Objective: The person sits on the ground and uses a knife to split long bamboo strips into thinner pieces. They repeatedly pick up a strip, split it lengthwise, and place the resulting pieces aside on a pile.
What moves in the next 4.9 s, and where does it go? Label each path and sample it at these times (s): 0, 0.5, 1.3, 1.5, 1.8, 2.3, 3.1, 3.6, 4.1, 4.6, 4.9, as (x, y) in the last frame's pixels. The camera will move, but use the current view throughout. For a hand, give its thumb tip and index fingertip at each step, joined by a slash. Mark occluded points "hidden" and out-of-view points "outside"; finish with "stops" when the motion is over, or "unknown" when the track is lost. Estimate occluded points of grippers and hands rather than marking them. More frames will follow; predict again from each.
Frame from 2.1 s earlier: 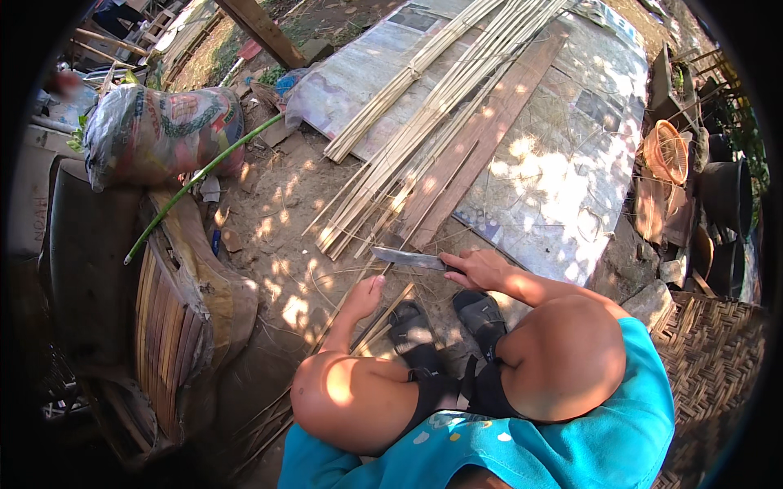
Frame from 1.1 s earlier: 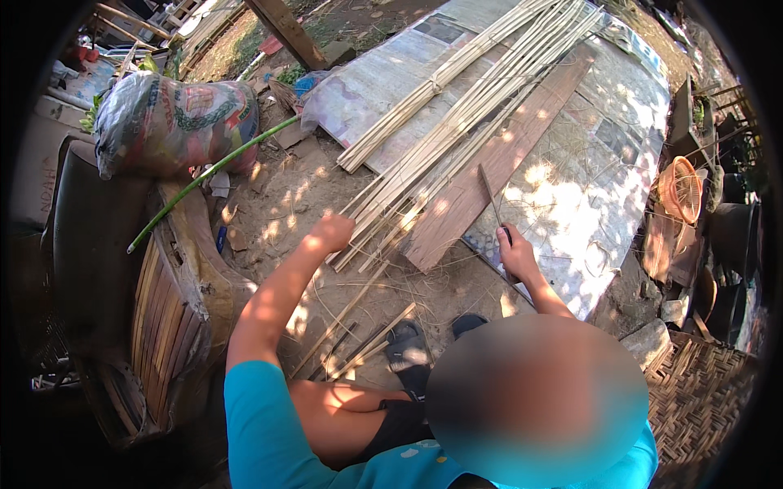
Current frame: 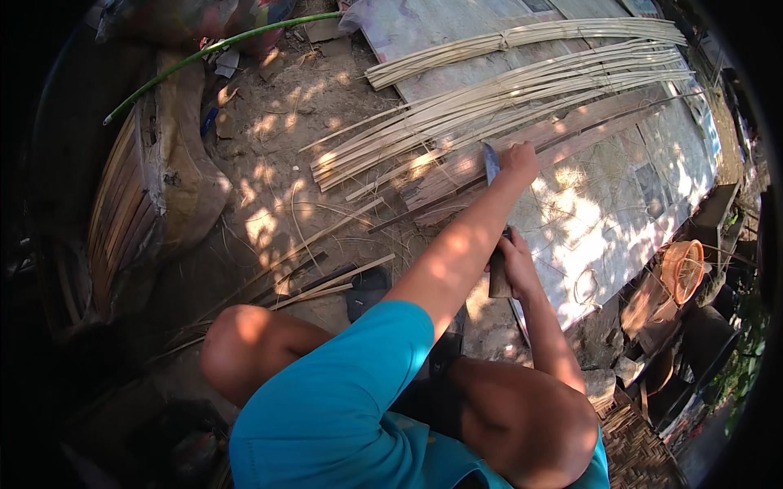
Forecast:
long-bladed knife with black handle: (493, 175) (497, 167) (475, 173) (380, 255) (430, 209) (515, 199) (476, 192) (562, 173) (603, 188) (443, 194) (587, 180)
thin bamboo strip: (551, 143) (548, 142) (550, 145) (548, 147) (547, 147) (534, 157) (534, 152) (508, 167) (513, 175) (509, 161) (522, 163)
left hand: (532, 154)/(528, 154) (540, 153)/(536, 147) (546, 150)/(538, 149) (546, 152)/(534, 151) (545, 154)/(530, 154) (440, 170)/(414, 161) (357, 248)/(345, 248) (359, 238)/(352, 252) (326, 263)/(316, 267) (325, 251)/(316, 256) (335, 246)/(327, 249)
right hand: (494, 234)/(487, 235) (491, 234)/(485, 231) (455, 252)/(450, 246) (426, 295)/(421, 283) (444, 270)/(446, 248) (503, 245)/(523, 218) (489, 228)/(499, 213) (557, 203)/(565, 202) (591, 207)/(595, 209) (459, 229)/(466, 209) (576, 205)/(581, 205)

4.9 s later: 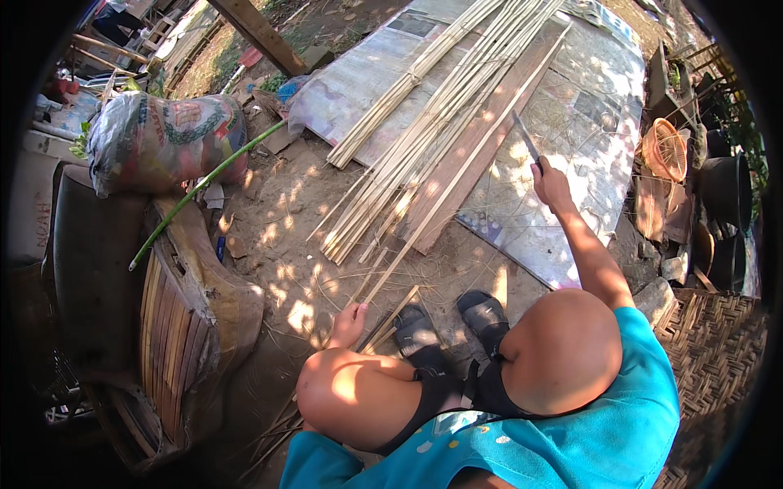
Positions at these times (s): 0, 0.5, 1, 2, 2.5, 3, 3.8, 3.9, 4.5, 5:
long-bladed knife with black handle: (529, 142) (479, 173) (441, 220) (508, 148) (539, 136) (478, 170) (460, 181) (436, 203) (417, 246) (441, 206)
thin bamboo strip: (469, 163) (469, 158) (476, 155) (449, 194) (456, 197) (443, 199) (427, 212) (430, 199) (417, 230) (408, 242)
left hand: (366, 305)/(362, 312) (372, 291)/(370, 304) (390, 281)/(382, 282) (333, 358)/(327, 366) (365, 309)/(359, 315) (363, 316)/(361, 322) (352, 323)/(349, 337) (367, 308)/(364, 322) (383, 284)/(376, 289) (375, 301)/(374, 311)
right hand: (532, 166)/(538, 164) (494, 195)/(496, 186) (477, 223)/(480, 209) (512, 175)/(518, 171) (542, 158)/(546, 159) (494, 196)/(499, 185) (476, 204)/(476, 189) (458, 232)/(456, 216) (451, 264)/(448, 245) (466, 229)/(466, 214)

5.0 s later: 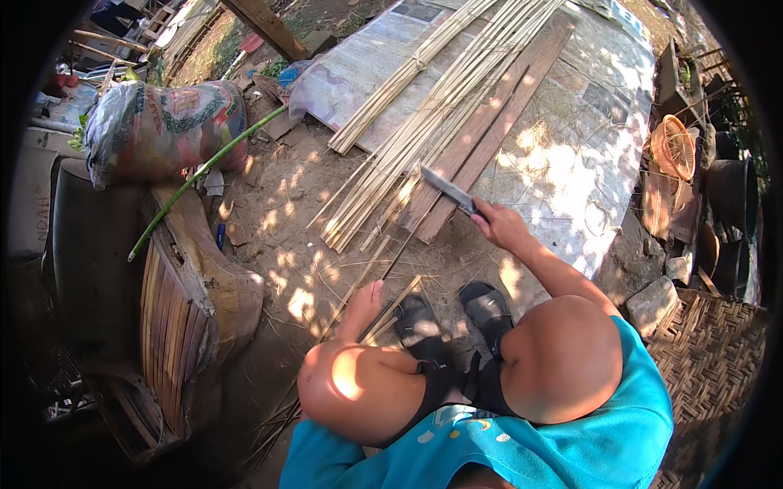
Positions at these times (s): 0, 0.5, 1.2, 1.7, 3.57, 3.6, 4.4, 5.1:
long-bladed knife with black handle: (451, 192) (416, 259) (481, 168) (439, 223) (519, 144) (515, 144) (483, 186) (477, 188)
thin bamboo strip: (416, 227) (412, 240) (411, 243) (405, 241) (391, 256) (388, 260) (367, 271) hidden
left hand: (380, 286)/(378, 297) (393, 273)/(387, 280) (360, 302)/(357, 317) (365, 290)/(363, 301) (380, 273)/(371, 281) (378, 273)/(370, 281) (355, 288)/(352, 300) (285, 287)/(279, 278)
right hand: (477, 217)/(477, 201) (469, 245)/(470, 228) (496, 197)/(499, 182) (487, 199)/(489, 185) (515, 178)/(520, 173) (524, 169)/(530, 167) (501, 214)/(504, 199) (494, 219)/(497, 203)

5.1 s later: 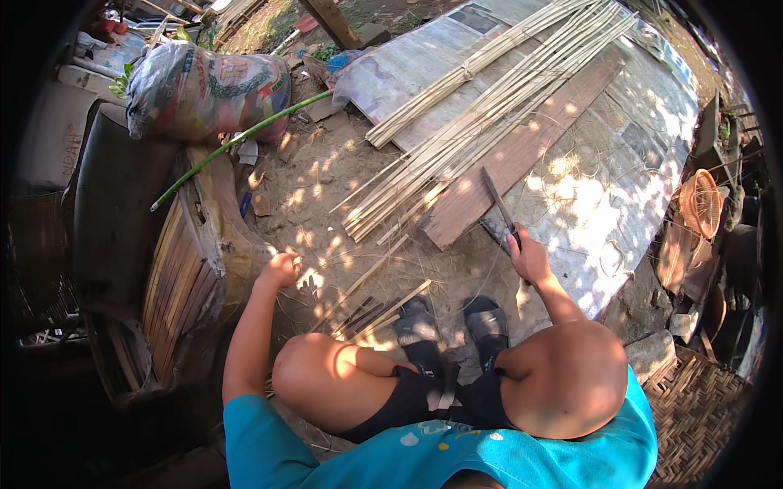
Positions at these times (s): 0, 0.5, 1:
left hand: (300, 265)/(296, 256) (385, 193)/(383, 187) (333, 123)/(326, 119)

